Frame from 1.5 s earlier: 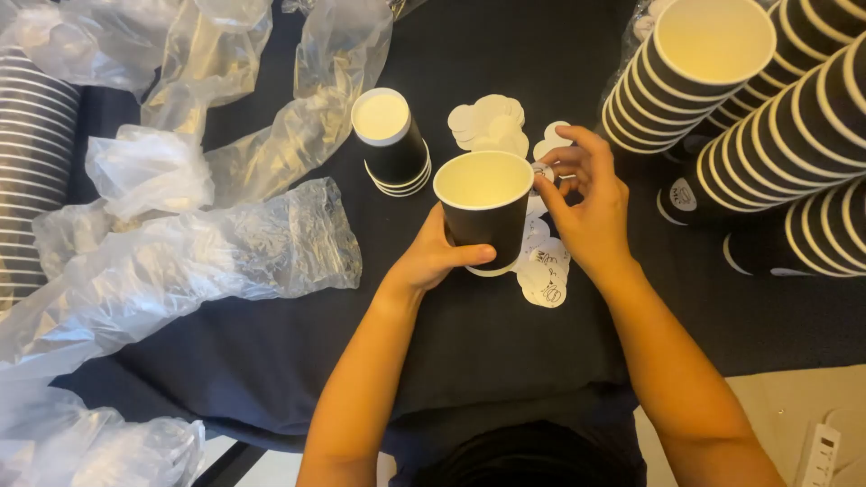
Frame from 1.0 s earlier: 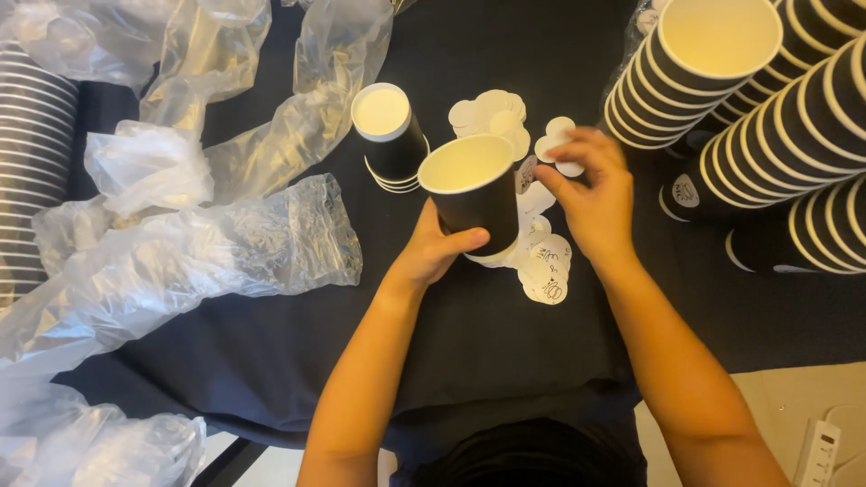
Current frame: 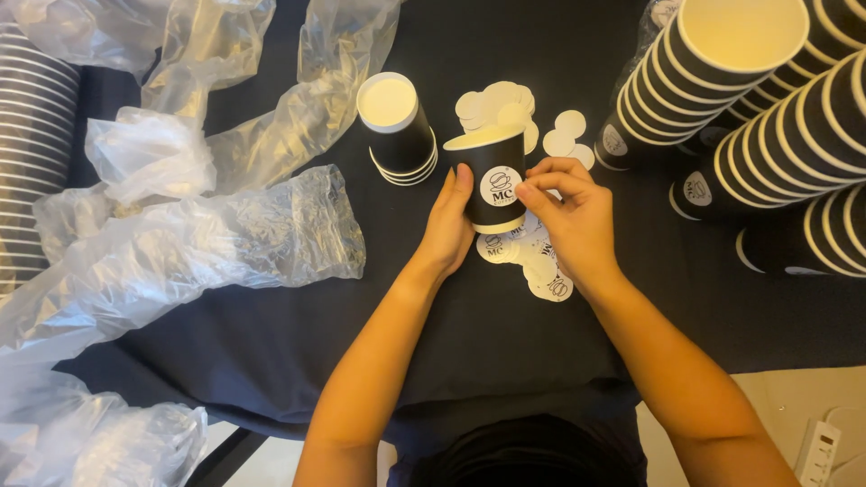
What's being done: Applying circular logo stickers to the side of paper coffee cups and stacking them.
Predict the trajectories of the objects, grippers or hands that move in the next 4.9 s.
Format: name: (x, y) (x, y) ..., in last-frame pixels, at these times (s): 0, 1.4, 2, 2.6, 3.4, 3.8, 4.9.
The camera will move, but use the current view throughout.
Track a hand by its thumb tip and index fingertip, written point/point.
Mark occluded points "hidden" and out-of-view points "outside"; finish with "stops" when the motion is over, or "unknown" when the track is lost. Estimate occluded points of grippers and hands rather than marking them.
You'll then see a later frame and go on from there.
black paper cup: (490, 176) (504, 192) (510, 171) (755, 18) (760, 47) stops
round logo sticker: (501, 187) (507, 216) (507, 209) hidden hidden hidden hidden
black paper cup: (395, 123) (395, 123) (395, 123) (408, 120) (525, 128) (515, 166) (483, 167)
short stack of black paper cups: (402, 152) (402, 152) (402, 152) (413, 145) (516, 161) (495, 189) (416, 131)
left hand: (467, 165)/(477, 143) (477, 185)/(489, 149) (500, 202)/(473, 135) (451, 155)/(369, 115) (546, 182)/(482, 100) (513, 211)/(486, 129) (503, 193)/(464, 131)
right hand: (520, 186)/(522, 187) (492, 229)/(540, 135) (536, 197)/(560, 142) (724, 27)/outside (558, 179)/(597, 98) (490, 205)/(532, 116) (522, 154)/(520, 108)

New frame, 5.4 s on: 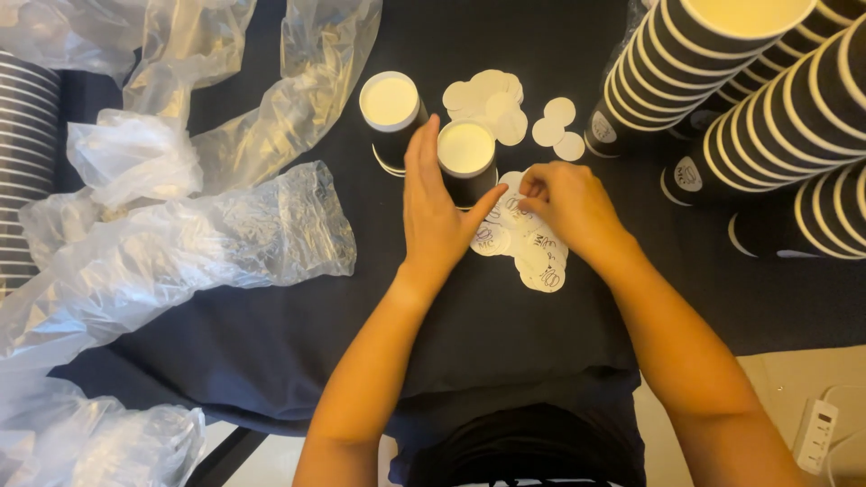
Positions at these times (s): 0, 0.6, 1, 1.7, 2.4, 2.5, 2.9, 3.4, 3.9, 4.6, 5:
round logo sticker: (518, 206) (500, 174) (503, 174) (506, 179) (505, 177) (506, 177) (505, 175) (512, 174) (441, 155) (487, 164) (582, 82)
left hand: (503, 181)/(431, 115) (512, 189)/(506, 176) (501, 192)/(504, 180) (506, 194)/(512, 184) (503, 196)/(511, 184) (502, 196)/(512, 184) (501, 193)/(511, 182) (525, 205)/(510, 179) (424, 170)/(426, 169) (505, 196)/(445, 154) (482, 170)/(411, 127)
right hand: (521, 207)/(527, 198) (516, 178)/(517, 169) (513, 190)/(513, 180) (515, 195)/(518, 181) (516, 196)/(519, 183) (516, 196)/(518, 181) (516, 192)/(516, 176) (515, 187)/(518, 182) (535, 114)/(533, 115) (500, 168)/(504, 161) (499, 184)/(589, 107)

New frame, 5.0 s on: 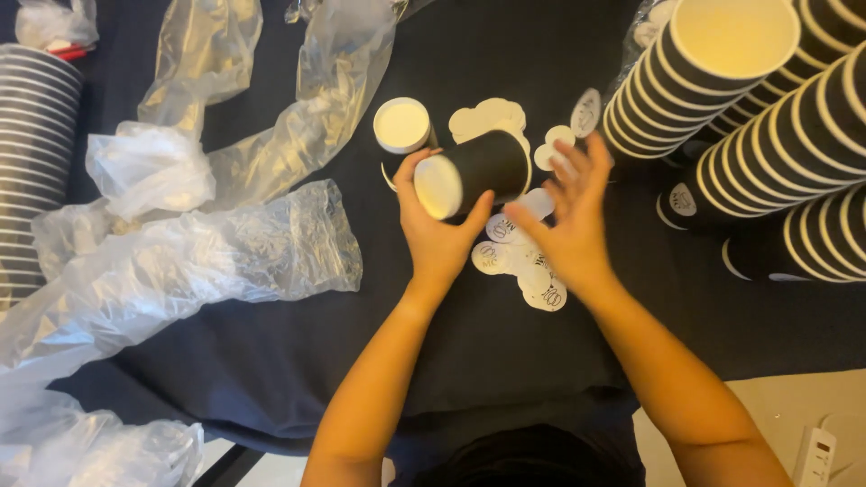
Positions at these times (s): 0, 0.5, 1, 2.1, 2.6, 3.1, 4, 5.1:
black paper cup: (472, 173) (487, 177) (477, 188) (477, 167) (494, 192) (501, 194) (513, 193) (512, 192)
round logo sticker: (586, 112) (561, 130) (534, 177) (514, 194) (513, 206) (510, 205) (525, 203) (528, 228)
left hand: (491, 192)/(424, 149) (510, 212)/(495, 181) (464, 221)/(490, 174) (493, 199)/(474, 154) (491, 203)/(486, 175) (501, 212)/(489, 175) (504, 222)/(491, 180) (510, 251)/(497, 175)
right hand: (506, 205)/(592, 136) (528, 191)/(574, 149) (533, 177)/(545, 173) (528, 192)/(533, 200) (530, 199)/(535, 203) (528, 197)/(533, 201) (500, 199)/(564, 163) (521, 239)/(537, 175)

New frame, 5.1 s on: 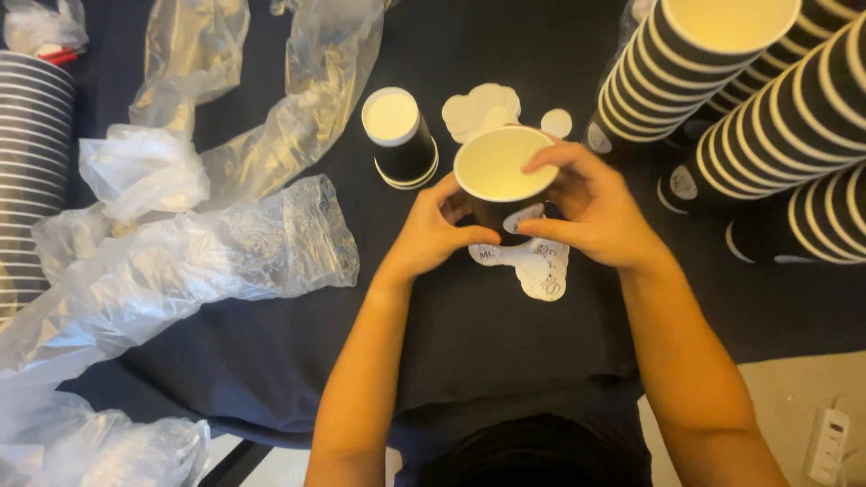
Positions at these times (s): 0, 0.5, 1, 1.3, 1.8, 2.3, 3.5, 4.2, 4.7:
black paper cup: (506, 183) outside (739, 11) (741, 22) (741, 22) (741, 22) hidden hidden hidden
short stack of black paper cups: (399, 138) (401, 137) (446, 151) (456, 157) (422, 154) stops
round logo sticker: (524, 219) outside hidden hidden hidden hidden hidden hidden hidden
white round backing paper: hidden hidden hidden hidden (528, 199) (495, 186) (526, 152) (536, 132) (536, 132)
round logo sticker: hidden hidden hidden hidden hidden hidden (498, 219) (500, 221) (493, 175)
left hand: (506, 243)/(491, 165) (445, 154)/(332, 122) (481, 180)/(431, 134) (499, 196)/(431, 131) (465, 177)/(376, 126) (501, 198)/(480, 166) (508, 212)/(503, 192) (496, 229)/(502, 199) (498, 195)/(494, 175)
right hand: (517, 230)/(530, 164) outside (668, 27)/outside (500, 173)/(522, 139) (518, 198)/(520, 191) (512, 182)/(513, 155) (545, 144)/(546, 130) (512, 221)/(516, 210) (501, 190)/(504, 174)

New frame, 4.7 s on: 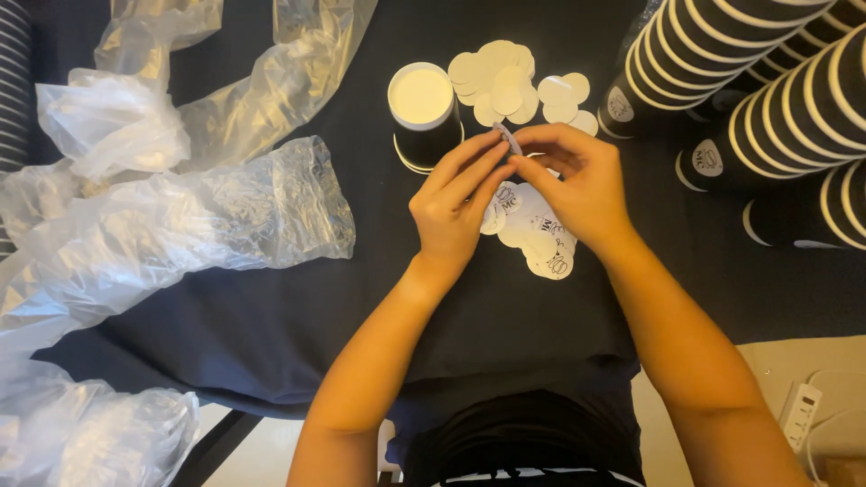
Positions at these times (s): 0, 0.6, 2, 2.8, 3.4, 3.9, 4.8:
short stack of black paper cups: (425, 116) (425, 116) (425, 116) (425, 116) (425, 116) (425, 116) (511, 173)
round logo sticker: (507, 139) (513, 142) (514, 143) (448, 134) (491, 144) (517, 112) (593, 50)
white round backing paper: hidden hidden hidden (513, 106) (504, 82) hidden hidden
left hand: (509, 162)/(506, 140) (512, 165)/(514, 152) (509, 167)/(516, 155) (433, 141)/(433, 145) (491, 157)/(489, 167) (475, 140)/(372, 80) (486, 192)/(502, 166)
right hand: (510, 158)/(515, 139) (520, 159)/(520, 148) (520, 159)/(524, 153) (531, 110)/(529, 113) (500, 160)/(503, 143) (541, 149)/(530, 117) (510, 200)/(586, 79)

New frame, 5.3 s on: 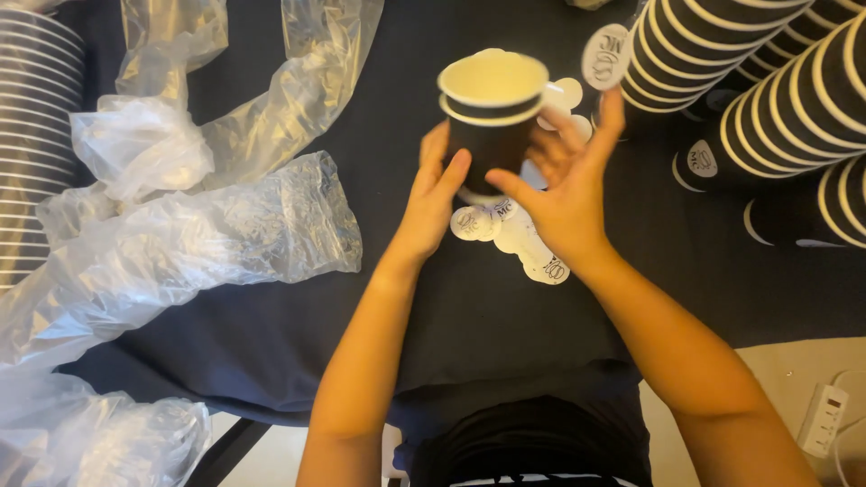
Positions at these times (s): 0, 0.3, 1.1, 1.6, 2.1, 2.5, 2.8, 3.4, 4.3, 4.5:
short stack of black paper cups: (490, 127) (449, 133) (437, 163) (465, 147) (486, 146) (488, 146) (486, 145) (501, 150) (472, 155) (501, 171)
round logo sticker: (606, 57) (543, 72) (525, 122) (531, 135) (498, 167) (499, 166) (497, 165) (517, 174) (476, 172) (504, 202)
left hand: (462, 156)/(461, 119) (473, 154)/(432, 121) (397, 170)/(468, 137) (450, 158)/(467, 129) (470, 147)/(481, 120) (473, 148)/(479, 117) (473, 148)/(478, 116) (493, 163)/(476, 117) (437, 157)/(465, 125) (483, 177)/(480, 122)
right hand: (491, 176)/(603, 86) (487, 171)/(552, 94) (535, 118)/(548, 101) (545, 133)/(543, 131) (514, 161)/(520, 164) (512, 160)/(520, 163) (511, 160)/(520, 162) (501, 161)/(543, 167) (504, 177)/(523, 86) (543, 175)/(565, 64)

